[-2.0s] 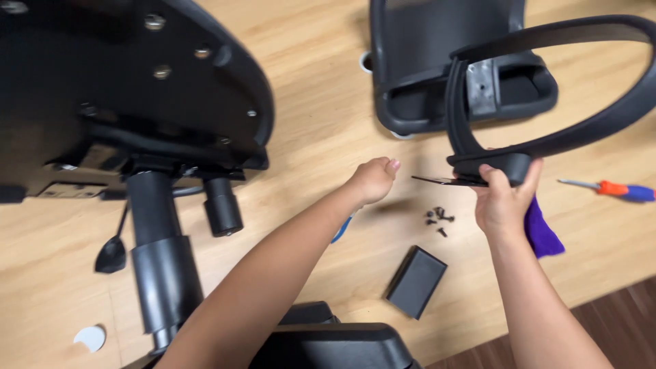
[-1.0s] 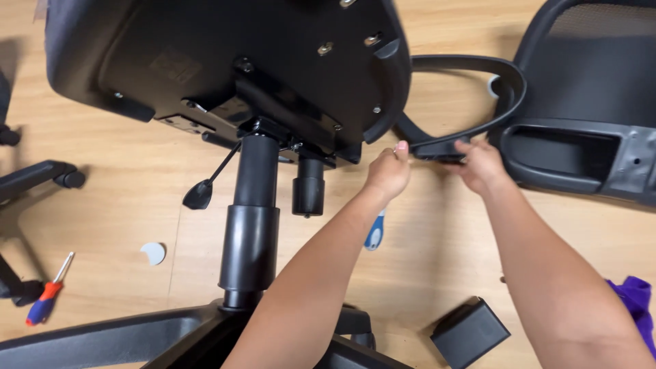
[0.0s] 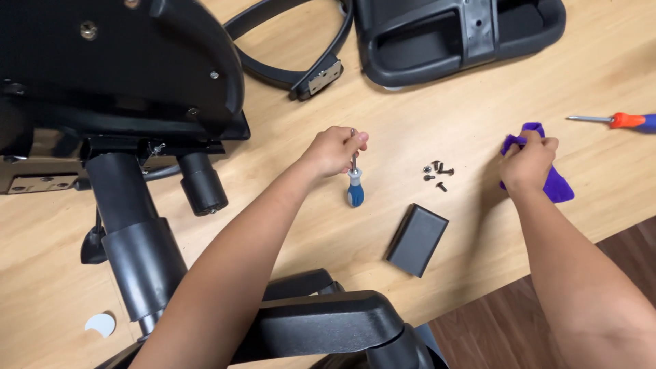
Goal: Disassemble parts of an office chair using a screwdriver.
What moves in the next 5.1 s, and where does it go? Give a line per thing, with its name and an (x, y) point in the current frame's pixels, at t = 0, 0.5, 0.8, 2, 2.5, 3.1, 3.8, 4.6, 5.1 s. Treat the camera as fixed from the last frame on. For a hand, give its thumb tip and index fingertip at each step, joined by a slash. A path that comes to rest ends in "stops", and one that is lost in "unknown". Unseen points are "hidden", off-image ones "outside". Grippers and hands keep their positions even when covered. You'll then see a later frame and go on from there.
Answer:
blue and gray screwdriver: (355, 178) (360, 187) (360, 171) (65, 222) (81, 184) (151, 136) (154, 152) (122, 171) (111, 158)
black office chair seat with wheeled base: (111, 156) (111, 156) (111, 156) (111, 156) (111, 156) (101, 139) (65, 151) outside outside
left hand: (367, 133)/(363, 150) (376, 136)/(367, 160) (372, 113)/(366, 141) (118, 299)/(106, 277) outside outside outside (94, 146)/(106, 144) (83, 137)/(117, 124)
right hand: (511, 146)/(517, 138) (441, 174)/(440, 167) (406, 155)/(407, 140) (81, 230)/(86, 235) (77, 190)/(93, 191) (159, 151)/(162, 142) (157, 164)/(166, 158) (112, 189)/(125, 187) (110, 191)/(104, 175)

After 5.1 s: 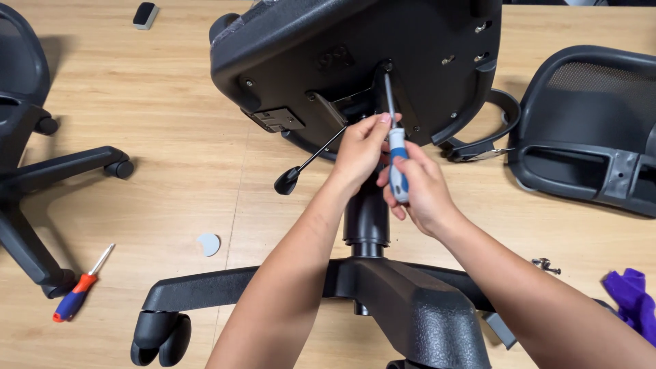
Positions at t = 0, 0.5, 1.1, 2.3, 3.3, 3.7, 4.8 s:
blue and gray screwdriver: (396, 138) (401, 136) (400, 135) (397, 128) (399, 129) (390, 120) (403, 117)
left hand: (387, 116)/(401, 118) (394, 119)/(408, 119) (394, 117)/(409, 121) (371, 110)/(383, 119) (388, 119)/(391, 140) (389, 106)/(391, 129) (398, 117)/(402, 129)
right hand: (397, 160)/(381, 147) (409, 150)/(389, 143) (408, 150)/(390, 149) (395, 143)/(385, 130) (414, 139)/(392, 145) (389, 154)/(408, 117) (414, 137)/(420, 119)

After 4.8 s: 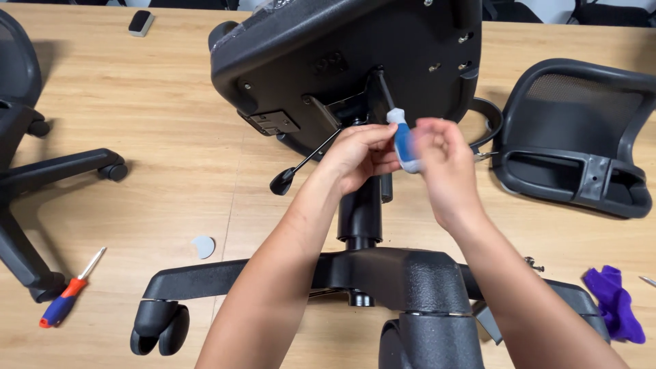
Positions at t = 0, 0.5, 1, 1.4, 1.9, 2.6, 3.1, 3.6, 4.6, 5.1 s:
blue and gray screwdriver: (398, 123) (403, 122) (380, 133) (380, 138) (376, 130) (373, 137) (365, 137) (363, 135) (363, 134) (373, 140)
left hand: (393, 123)/(397, 135) (399, 123)/(393, 130) (374, 116)/(388, 131) (401, 125)/(400, 137) (365, 112)/(386, 125) (377, 117)/(374, 132) (359, 119)/(367, 126) (356, 117)/(364, 122) (356, 115)/(363, 122) (370, 123)/(377, 129)
right hand: (409, 141)/(414, 125) (419, 143)/(416, 128) (412, 115)/(391, 122) (382, 93)/(380, 96) (391, 70)/(376, 81) (385, 65)/(389, 75) (390, 66)/(379, 82) (393, 67)/(382, 85) (385, 67)/(381, 82) (399, 88)/(397, 87)

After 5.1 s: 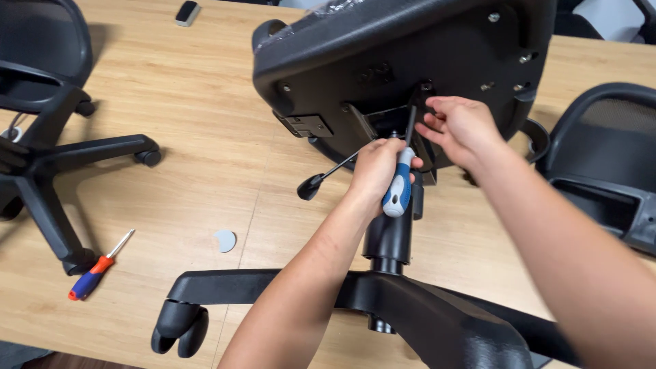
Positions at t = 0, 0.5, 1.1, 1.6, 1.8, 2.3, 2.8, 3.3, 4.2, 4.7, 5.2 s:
blue and gray screwdriver: (405, 160) (446, 221) (434, 244) (450, 209) (434, 203) (431, 207) stops
left hand: (403, 141)/(410, 148) (461, 217)/(450, 217) (435, 245)/(434, 239) (456, 208)/(448, 209) (443, 202)/(438, 190) (443, 227)/(427, 193) (433, 213)/(422, 190) (437, 208)/(424, 206) (433, 218)/(423, 210) (435, 209)/(422, 193) (431, 207)/(421, 183)
right hand: (439, 103)/(436, 101) (503, 219)/(501, 219) (531, 279)/(533, 278) (462, 184)/(446, 190) (429, 174)/(425, 178) (431, 182)/(424, 182) (438, 231)/(417, 225) (420, 238)/(419, 234) (442, 235)/(422, 231) (440, 234)/(418, 233) (439, 229)/(419, 228)

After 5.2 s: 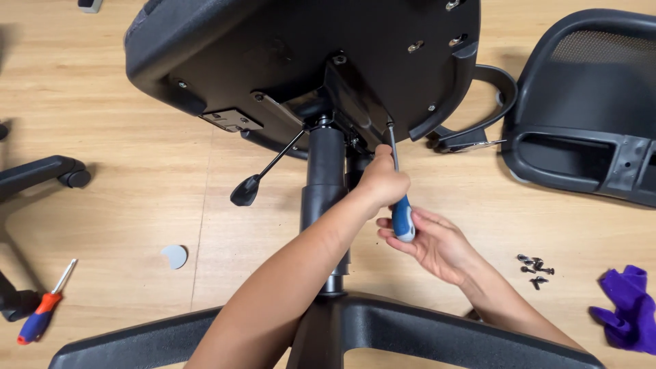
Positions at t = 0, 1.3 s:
left hand: (400, 182)/(388, 156) (407, 192)/(391, 177)

